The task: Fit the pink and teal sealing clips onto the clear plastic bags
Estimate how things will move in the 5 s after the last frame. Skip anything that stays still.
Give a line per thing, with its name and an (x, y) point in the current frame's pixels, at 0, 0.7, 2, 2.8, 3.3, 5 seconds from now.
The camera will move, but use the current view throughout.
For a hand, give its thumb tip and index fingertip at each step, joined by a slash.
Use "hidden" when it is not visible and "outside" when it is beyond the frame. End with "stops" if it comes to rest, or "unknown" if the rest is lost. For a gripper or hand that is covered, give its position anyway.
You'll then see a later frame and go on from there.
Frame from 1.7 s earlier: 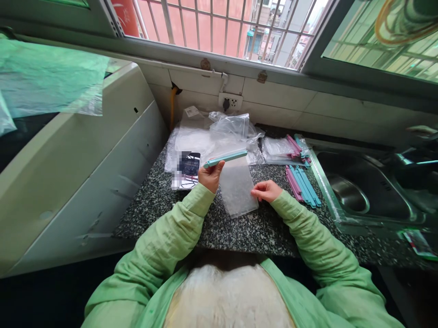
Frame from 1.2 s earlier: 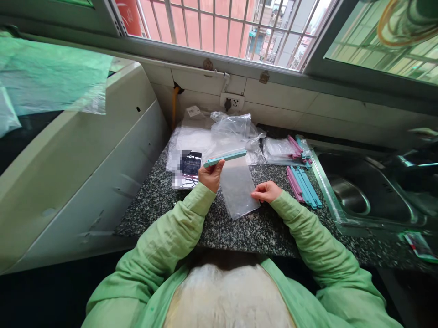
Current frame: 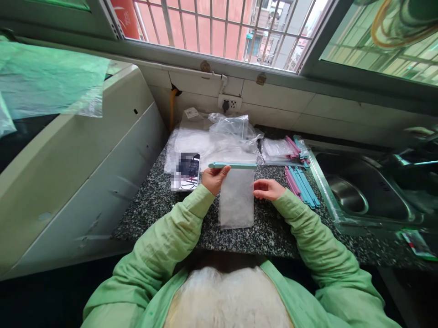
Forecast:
teal sealing clip: (233, 166) (244, 182) (278, 159) (321, 121) (305, 133) hidden
folded translucent plastic bag: (237, 195) (232, 215) (267, 182) (296, 137) (285, 141) (276, 145)
left hand: (231, 167)/(228, 167) (244, 182)/(241, 182) (253, 185)/(248, 187) (273, 151)/(272, 154) unknown
right hand: (251, 194)/(251, 188) (254, 193)/(256, 190) (286, 171)/(287, 171) (317, 136)/(318, 138) (302, 141)/(303, 144) (282, 135)/(281, 135)

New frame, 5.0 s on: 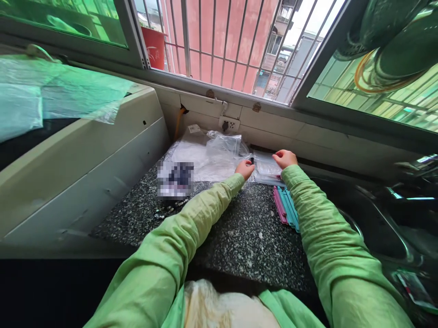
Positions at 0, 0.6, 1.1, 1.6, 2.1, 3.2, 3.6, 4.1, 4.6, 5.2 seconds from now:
clear crinkled plastic bag: (224, 146) (225, 145) (226, 147) (235, 161) (233, 215) (230, 222) (239, 215) (237, 214) (242, 207) (243, 202)
right hand: (273, 156)/(273, 156) (235, 147)/(236, 147) (238, 145)/(236, 146) (253, 168)/(251, 169) (259, 236)/(256, 237) (254, 200)/(250, 199) (263, 196)/(261, 196) (271, 193)/(271, 192) (271, 189)/(271, 190) (269, 185)/(269, 184)

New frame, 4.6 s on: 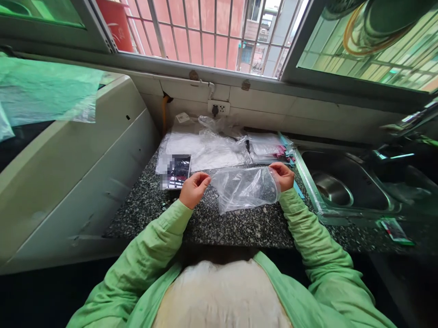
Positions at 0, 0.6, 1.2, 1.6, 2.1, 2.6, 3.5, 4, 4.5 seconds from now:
clear crinkled plastic bag: (244, 188) (244, 183) (243, 170) (241, 163) (238, 161) (239, 158) (241, 158) (248, 170) (249, 179)
left hand: (210, 178)/(208, 180) (233, 211)/(226, 196) (224, 179)/(219, 175) (223, 169)/(217, 166) (219, 179)/(215, 172) (216, 170)/(213, 162) (218, 168)/(219, 165) (211, 172)/(212, 174) (208, 181)/(205, 183)
right hand: (269, 168)/(269, 168) (267, 164)/(267, 163) (270, 168)/(269, 165) (258, 180)/(259, 176) (259, 172)/(260, 176) (259, 172)/(261, 176) (260, 172)/(261, 176) (277, 164)/(278, 167) (295, 160)/(293, 163)

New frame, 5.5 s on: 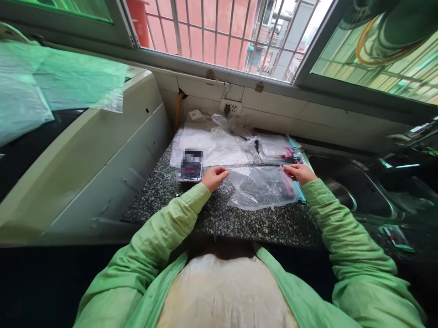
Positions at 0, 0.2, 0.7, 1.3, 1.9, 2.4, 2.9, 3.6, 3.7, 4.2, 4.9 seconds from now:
clear crinkled plastic bag: (260, 186) (261, 186) (256, 187) (259, 186) (265, 184) (265, 181) (262, 174) (253, 186) (252, 185) (249, 188) (251, 191)
left hand: (232, 172)/(227, 174) (232, 171)/(227, 174) (230, 171)/(226, 174) (230, 176)/(227, 180) (236, 189)/(233, 190) (233, 190)/(232, 192) (231, 194)/(229, 196) (233, 173)/(228, 177) (233, 171)/(229, 174) (228, 172)/(223, 174) (229, 170)/(223, 174)
right hand: (282, 166)/(285, 172) (288, 157)/(292, 163) (228, 167)/(228, 165) (236, 166)/(235, 167) (243, 159)/(243, 161) (247, 153)/(249, 154) (251, 142)/(256, 142) (232, 154)/(234, 155) (233, 152)/(234, 153) (274, 158)/(275, 158) (274, 167)/(277, 171)

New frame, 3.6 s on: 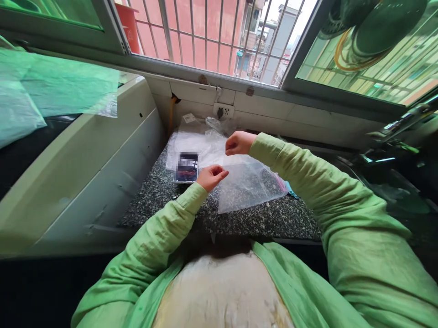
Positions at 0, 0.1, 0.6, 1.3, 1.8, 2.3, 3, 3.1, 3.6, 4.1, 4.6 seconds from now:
clear crinkled plastic bag: (248, 184) (248, 184) (244, 186) (246, 189) (246, 191) (244, 196) (243, 193) (244, 192) (245, 195) (248, 186) (252, 183)
left hand: (229, 173)/(224, 177) (229, 170)/(225, 174) (224, 172)/(219, 174) (224, 171)/(219, 174) (224, 175)/(217, 179) (223, 183)/(215, 185) (225, 170)/(218, 176) (225, 166)/(219, 173) (226, 174)/(218, 179) (230, 184)/(220, 188) (230, 199)/(222, 199)
right hand: (227, 154)/(228, 155) (227, 153)/(228, 154) (266, 157)/(267, 157) (267, 165)/(270, 169) (273, 169)/(271, 172) (266, 183)/(270, 189) (263, 188)/(266, 191) (264, 189)/(266, 192) (245, 167)/(244, 163) (245, 156)/(248, 157) (251, 151)/(254, 152)

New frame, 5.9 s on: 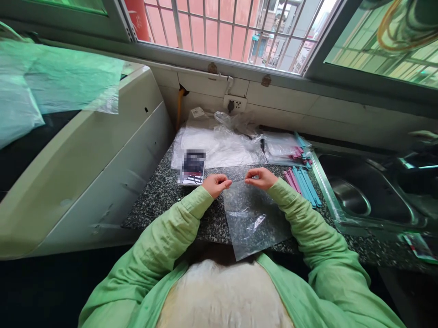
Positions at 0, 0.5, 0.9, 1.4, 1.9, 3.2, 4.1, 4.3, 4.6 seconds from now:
clear crinkled plastic bag: (255, 215) (254, 217) (253, 218) (257, 216) (260, 206) (255, 214) (257, 212) (255, 214) (253, 217)
left hand: (234, 181)/(227, 188) (236, 183)/(227, 189) (237, 185)/(230, 190) (235, 184)/(229, 189) (236, 186)/(231, 191) (237, 191)/(228, 195) (239, 193)/(227, 197) stops
right hand: (243, 181)/(247, 183) (244, 182)/(246, 183) (243, 182)/(245, 184) (254, 181)/(253, 181) (256, 168)/(256, 169) (250, 176)/(250, 178) (256, 170)/(256, 173) (252, 174)/(253, 176) (248, 176)/(249, 178)

